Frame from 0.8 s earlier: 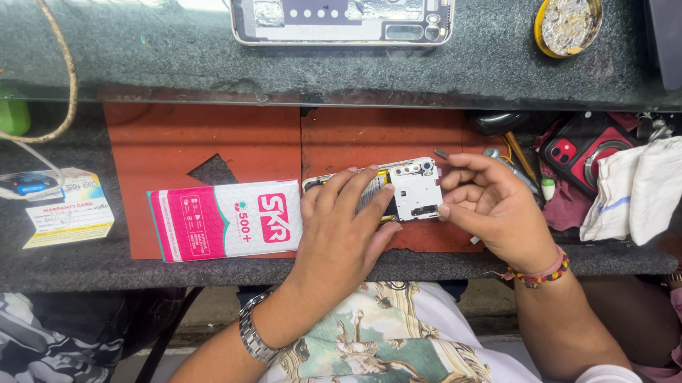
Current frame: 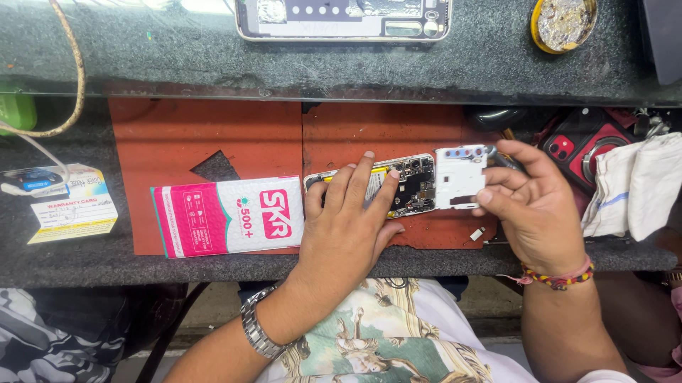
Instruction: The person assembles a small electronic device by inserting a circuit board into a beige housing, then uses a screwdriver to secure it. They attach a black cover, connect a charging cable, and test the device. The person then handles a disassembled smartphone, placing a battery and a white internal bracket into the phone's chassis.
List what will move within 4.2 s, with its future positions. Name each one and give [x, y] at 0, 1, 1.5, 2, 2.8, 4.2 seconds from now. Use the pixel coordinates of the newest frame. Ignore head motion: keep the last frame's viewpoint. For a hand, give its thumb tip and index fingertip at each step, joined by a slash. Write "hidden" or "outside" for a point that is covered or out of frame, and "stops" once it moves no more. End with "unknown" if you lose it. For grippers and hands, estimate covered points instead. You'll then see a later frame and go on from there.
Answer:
white internal phone bracket: [462, 178] [459, 204] [459, 203] [460, 198] [472, 188] [472, 188]
left hand: [399, 230]/[392, 178] [322, 3]/outside unknown
right hand: [490, 193]/[502, 145] [480, 212]/[486, 171] [477, 211]/[485, 173] [471, 206]/[477, 174] [416, 206]/[414, 195] [417, 201]/[404, 177]

